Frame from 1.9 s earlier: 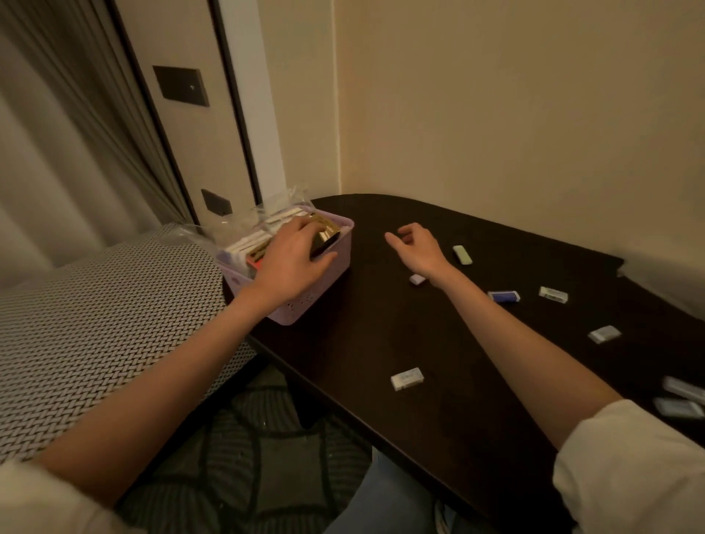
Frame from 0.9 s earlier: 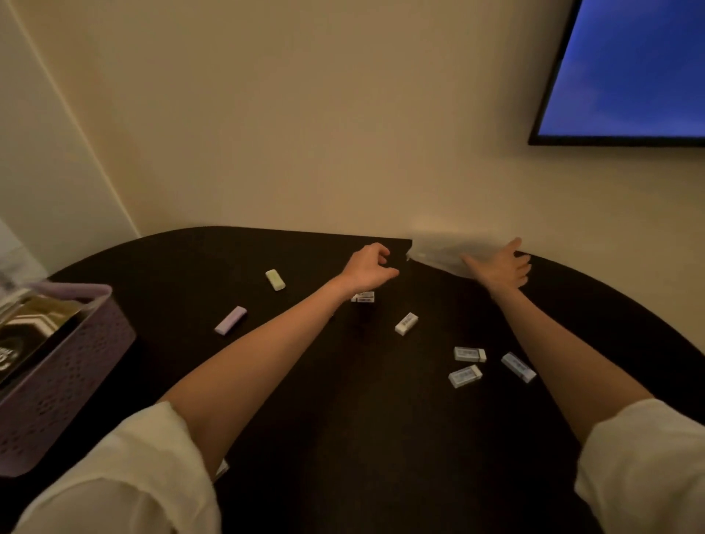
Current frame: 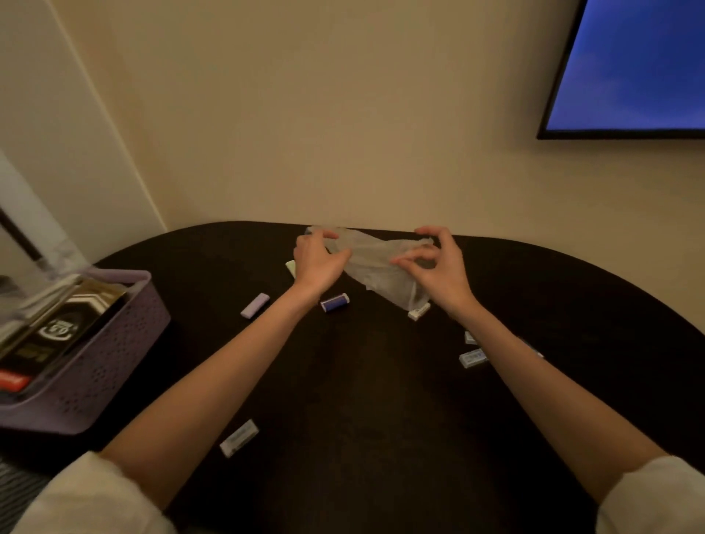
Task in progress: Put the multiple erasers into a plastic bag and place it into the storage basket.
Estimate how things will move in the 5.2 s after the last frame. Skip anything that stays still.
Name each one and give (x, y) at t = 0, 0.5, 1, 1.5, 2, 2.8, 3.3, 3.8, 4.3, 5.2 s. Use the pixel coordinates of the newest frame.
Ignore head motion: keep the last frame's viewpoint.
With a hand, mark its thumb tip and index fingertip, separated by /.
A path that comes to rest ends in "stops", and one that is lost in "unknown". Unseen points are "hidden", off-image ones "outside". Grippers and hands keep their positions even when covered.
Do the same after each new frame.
clear plastic bag: (372, 264) (256, 318) (224, 359) (226, 345) (207, 346) (209, 346) (215, 351) (203, 370) (205, 365) (207, 358)
white eraser in printed sleeve: (239, 438) (239, 438) (239, 438) (239, 438) (296, 384) (323, 302) (253, 322) (211, 363) stops
eraser in dark blue sleeve: (335, 303) (335, 303) (335, 303) (335, 303) (335, 303) (285, 317) (248, 327) (230, 378) stops
lilac eraser: (256, 305) (256, 305) (256, 305) (256, 305) (256, 305) (256, 305) (256, 305) (256, 305) (272, 287) (297, 258)
left hand: (350, 249)/(338, 233) (227, 317)/(194, 271) (281, 297)/(247, 320) (236, 296)/(231, 304) (215, 298)/(221, 291) (219, 288)/(221, 288) (234, 287)/(234, 289) (214, 305)/(215, 309) (209, 301)/(210, 306) (214, 291)/(215, 294)
right hand: (392, 262)/(413, 232) (282, 331)/(295, 286) (267, 349)/(270, 335) (259, 406)/(249, 386) (291, 392)/(283, 381) (320, 310)/(315, 298) (243, 327)/(246, 323) (244, 338)/(232, 336) (273, 313)/(242, 293) (296, 260)/(304, 263)

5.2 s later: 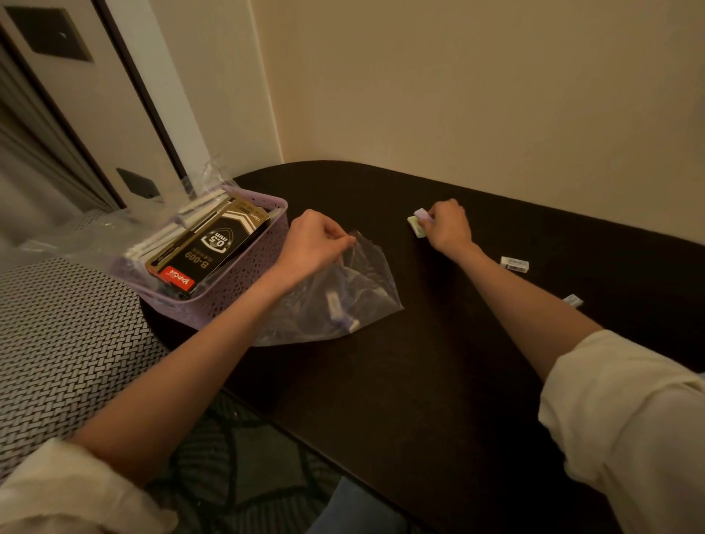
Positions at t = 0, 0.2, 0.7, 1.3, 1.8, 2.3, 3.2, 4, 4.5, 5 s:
clear plastic bag: (334, 299) (331, 299) (334, 301) (335, 308) (337, 311) (375, 316) (390, 325) (388, 326) (390, 325) (404, 325)
lilac eraser: (423, 216) (412, 219) (415, 227) (372, 281) (359, 328) (383, 347) (421, 358) hidden hidden (498, 401)
pale green eraser: (416, 227) (413, 227) (404, 229) (372, 296) (331, 342) (346, 334) (374, 343) (373, 344) (373, 344) hidden
white eraser with barcode: (514, 264) (514, 264) (514, 264) (514, 264) (514, 264) (526, 277) (548, 302) (434, 346) (416, 326) hidden
white eraser in printed sleeve: (572, 302) (572, 302) (572, 302) (572, 302) (572, 302) (572, 302) (552, 313) (432, 357) hidden hidden
left hand: (352, 235)/(351, 238) (351, 235)/(350, 241) (359, 240)/(356, 248) (368, 248)/(364, 256) (370, 254)/(367, 260) (419, 271)/(416, 277) (440, 307)/(435, 310) (442, 284)/(440, 288) (437, 284)/(437, 285) (453, 290)/(452, 290)
right hand: (422, 218)/(429, 223) (410, 223)/(419, 227) (413, 234)/(412, 228) (375, 290)/(372, 294) (382, 291)/(371, 291) (504, 279)/(502, 249) (560, 317)/(543, 286) (430, 344)/(417, 343) (422, 336)/(409, 325) (492, 331)/(478, 317)

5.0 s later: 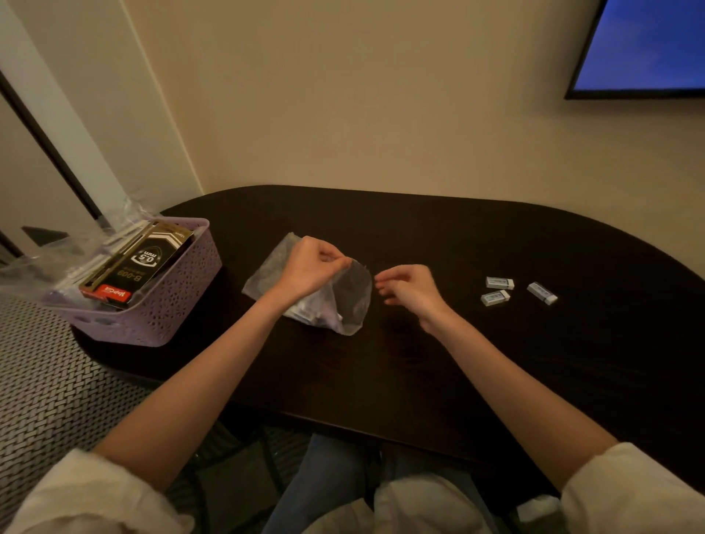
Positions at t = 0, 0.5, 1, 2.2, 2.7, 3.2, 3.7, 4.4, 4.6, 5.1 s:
clear plastic bag: (319, 294) (356, 295) (357, 295) (352, 292) (355, 291) (358, 291) (351, 294) (344, 286) (330, 269) (296, 256)
white eraser with blue print: (499, 283) (499, 282) (500, 281) (376, 282) hidden hidden hidden hidden hidden hidden
white eraser with blue print: (495, 297) (492, 298) (501, 276) (380, 292) hidden hidden hidden hidden hidden hidden
long eraser in blue-grey sleeve: (542, 293) (542, 293) (542, 293) (542, 293) (542, 293) (465, 290) (375, 287) hidden hidden hidden
left hand: (350, 258)/(350, 259) (387, 253)/(386, 256) (387, 253)/(386, 253) (384, 251)/(384, 253) (388, 251)/(387, 251) (393, 253)/(393, 254) (386, 250)/(386, 255) (356, 238)/(358, 245) (321, 216)/(327, 226) (252, 206)/(263, 212)
right hand: (386, 284)/(375, 276) (497, 306)/(483, 284) (510, 285)/(498, 267) (376, 282)/(372, 284) (459, 269)/(452, 260) (500, 297)/(506, 278) (375, 291)/(374, 282) (380, 297)/(381, 298) (376, 258)/(375, 260) (327, 198)/(322, 198)

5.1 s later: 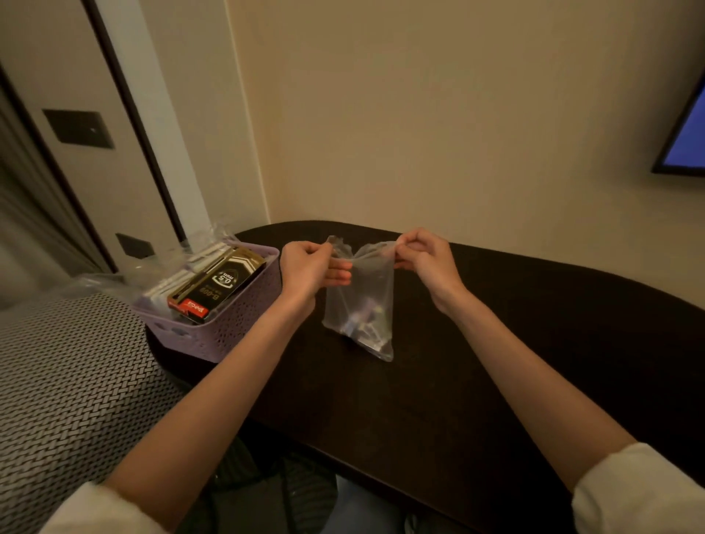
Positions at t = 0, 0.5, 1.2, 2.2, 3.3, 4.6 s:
clear plastic bag: (361, 297) (359, 297) (366, 292) (358, 301) (351, 305) (353, 313)
lilac eraser: hidden (363, 309) (366, 312) (358, 324) stops
left hand: (329, 246)/(337, 253) (343, 279)/(324, 257) (367, 308)/(372, 299) (336, 280)/(345, 284) (329, 264)/(333, 259) (323, 271)/(328, 258)
right hand: (399, 246)/(395, 246) (399, 247)/(392, 245) (377, 330)/(376, 302) (385, 281)/(376, 284) (381, 258)/(373, 260) (386, 276)/(383, 267)

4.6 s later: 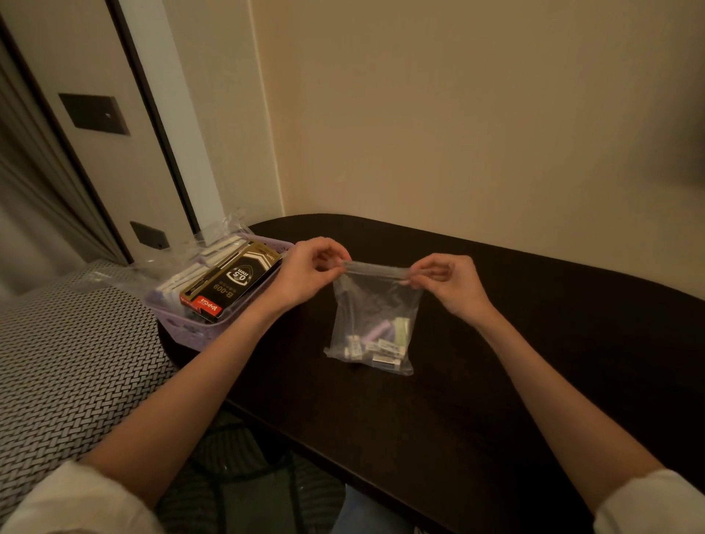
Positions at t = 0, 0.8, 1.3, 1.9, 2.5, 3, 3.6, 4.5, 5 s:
clear plastic bag: (373, 317) (376, 331) (377, 328) (377, 332) (374, 332) (374, 332) (373, 343) (371, 350) (358, 314)
left hand: (343, 271)/(349, 258) (345, 291)/(352, 296) (366, 291)/(368, 281) (351, 293)/(357, 295) (351, 297)/(355, 299) (368, 304)/(371, 287) (356, 311)/(361, 313) (361, 321)/(360, 321) (340, 277)/(338, 278)
right hand: (411, 278)/(408, 269) (417, 300)/(408, 301) (408, 292)/(415, 279) (416, 303)/(408, 301) (390, 303)/(387, 311) (396, 308)/(393, 308) (395, 320)/(393, 326) (384, 334)/(388, 332) (365, 301)/(359, 300)

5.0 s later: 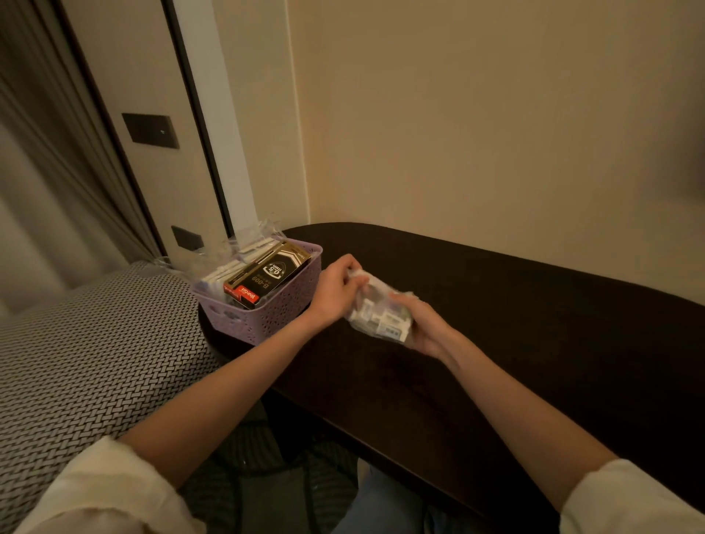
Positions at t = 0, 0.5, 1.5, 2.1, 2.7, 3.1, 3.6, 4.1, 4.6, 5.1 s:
clear plastic bag: (378, 308) (344, 249) (298, 214) (299, 230) (303, 234) (301, 233) (298, 235) stops
left hand: (363, 273)/(361, 274) (331, 214)/(327, 211) (290, 191)/(292, 183) (284, 215)/(285, 215) (289, 231)/(291, 229) (287, 230)/(292, 232) (284, 238)/(278, 220) (277, 239)/(279, 232) (260, 238)/(281, 237) (231, 227)/(236, 216)
right hand: (385, 297)/(379, 297) (352, 237)/(345, 241) (306, 212)/(314, 210) (300, 233)/(306, 229) (312, 244)/(313, 234) (315, 245)/(316, 242) (309, 250)/(313, 239) (312, 250)/(310, 248) (304, 248)/(301, 244) (323, 248)/(329, 239)

